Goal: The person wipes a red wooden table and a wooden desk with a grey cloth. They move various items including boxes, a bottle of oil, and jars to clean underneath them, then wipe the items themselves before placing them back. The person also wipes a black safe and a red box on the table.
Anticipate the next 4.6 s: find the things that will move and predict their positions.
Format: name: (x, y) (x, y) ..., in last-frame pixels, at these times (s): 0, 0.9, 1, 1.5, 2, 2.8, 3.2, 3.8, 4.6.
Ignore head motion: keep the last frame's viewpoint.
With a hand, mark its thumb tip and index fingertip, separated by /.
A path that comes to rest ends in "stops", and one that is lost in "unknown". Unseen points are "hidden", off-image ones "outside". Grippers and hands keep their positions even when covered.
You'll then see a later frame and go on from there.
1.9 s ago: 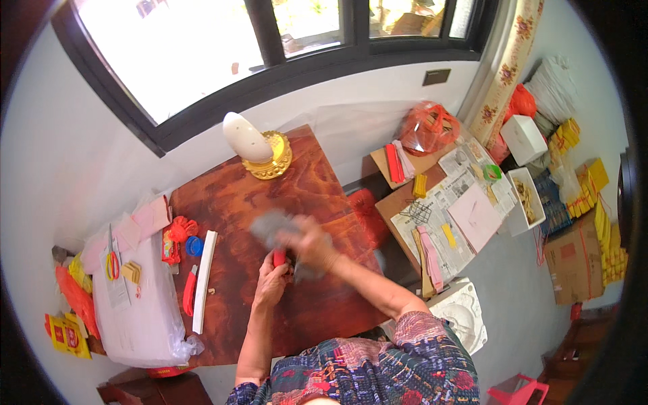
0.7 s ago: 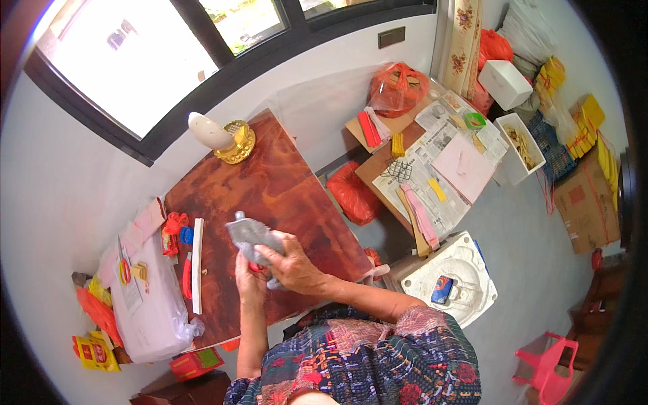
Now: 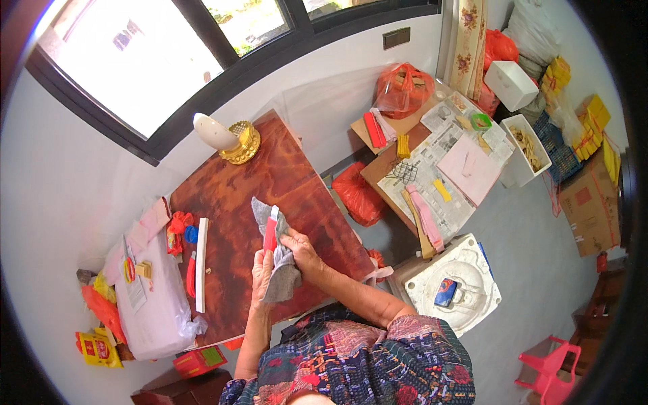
grey cloth: (280, 261) (289, 195) (284, 179) (276, 142) (288, 173) (328, 234) (341, 252) (245, 255) (232, 273)
red utility knife: (270, 231) (240, 240) (240, 241) (243, 245) (234, 243) (238, 222) (221, 191) (219, 198) (219, 198)
left hand: (267, 249)/(272, 250) (253, 250)/(245, 255) (253, 252)/(246, 256) (260, 257)/(252, 260) (251, 252)/(247, 256) (251, 231)/(239, 229) (234, 198)/(220, 199) (213, 293)/(198, 285) (215, 302)/(207, 296)
right hand: (280, 236)/(270, 227) (288, 186)/(283, 171) (285, 171)/(280, 156) (274, 133)/(272, 121) (286, 170)/(281, 152) (333, 239)/(326, 215) (346, 272)/(341, 246) (245, 257)/(238, 238) (236, 266)/(225, 258)

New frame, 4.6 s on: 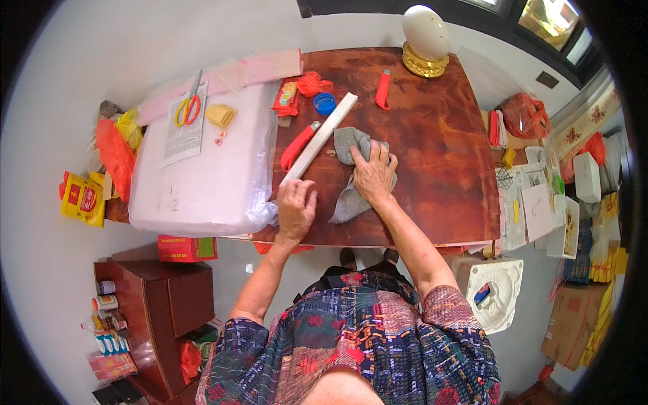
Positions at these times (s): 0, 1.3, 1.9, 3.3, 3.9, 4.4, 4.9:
grey cloth: (351, 170) (308, 208) (328, 232) (462, 141) (387, 191) (353, 271) (390, 202)
left hand: (312, 193)/(309, 182) (262, 205)/(261, 195) (290, 218)/(281, 194) (382, 222)/(370, 197) (373, 243)/(362, 216) (300, 309)/(293, 298) (307, 321)/(302, 314)
right hand: (361, 165)/(354, 150) (313, 230)/(303, 208) (338, 250)/(327, 252) (464, 133)/(469, 121) (381, 191)/(382, 173) (349, 271)/(340, 264) (382, 219)/(383, 205)

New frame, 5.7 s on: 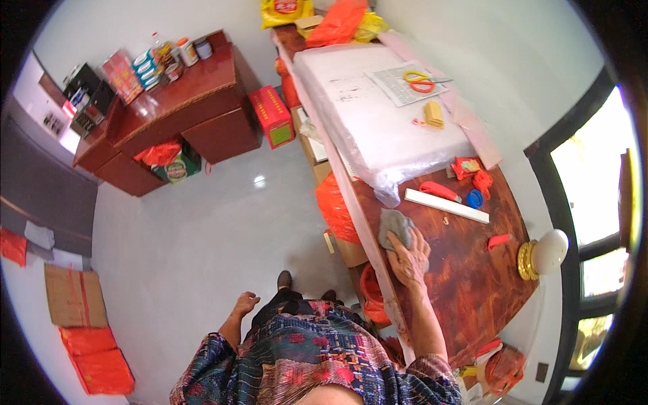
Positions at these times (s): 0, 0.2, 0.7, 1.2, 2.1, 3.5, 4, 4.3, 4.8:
grey cloth: (396, 231) (366, 213) (384, 234) (424, 311) (254, 84) (147, 108) (130, 117) (112, 131) (87, 158)
left hand: (259, 297)/(254, 296) (260, 301)/(256, 299) (239, 278)/(237, 276) (223, 282)/(221, 282) (198, 248)/(198, 253) (151, 203)/(154, 211) (146, 201)/(148, 208) (140, 211)/(142, 218) (118, 231)/(121, 237)
right hand: (391, 252)/(391, 234) (368, 232)/(362, 218) (387, 254)/(378, 243) (409, 308)/(415, 301) (249, 86)/(255, 80) (148, 113)/(146, 107) (131, 123)/(128, 122) (116, 136)/(110, 131) (89, 161)/(86, 160)

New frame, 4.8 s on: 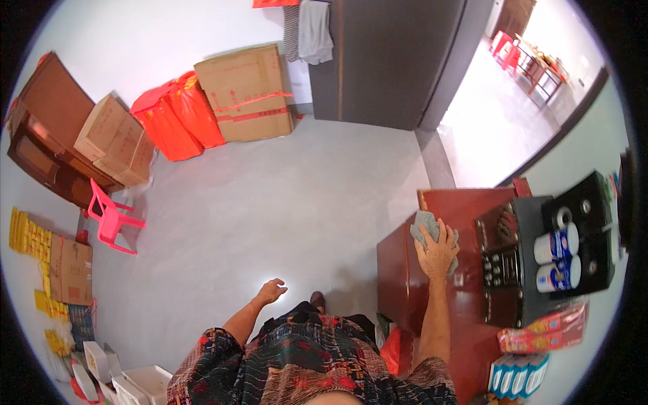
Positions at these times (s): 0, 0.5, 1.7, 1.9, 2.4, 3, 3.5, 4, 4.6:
grey cloth: (429, 235) (446, 188) (476, 215) (491, 211) (497, 206) (486, 209) (564, 177) (539, 215) (549, 140)
flat dark red box with gold print: (521, 187) (521, 187) (521, 187) (521, 187) (521, 187) (522, 178) (514, 154) (508, 143) (507, 136)
left hand: (288, 289)/(282, 284) (295, 244)/(291, 243) (365, 135)/(364, 137) (392, 135)/(389, 138) (510, 185)/(503, 192) (509, 181)/(512, 185) (502, 155)/(506, 165) (501, 144)/(500, 153) (499, 141)/(500, 148)
right hand: (421, 242)/(427, 226) (440, 192)/(446, 182) (468, 212)/(481, 215) (485, 208)/(497, 212) (487, 200)/(501, 206) (481, 205)/(491, 210) (560, 172)/(569, 183) (543, 211)/(540, 226) (544, 137)/(548, 131)

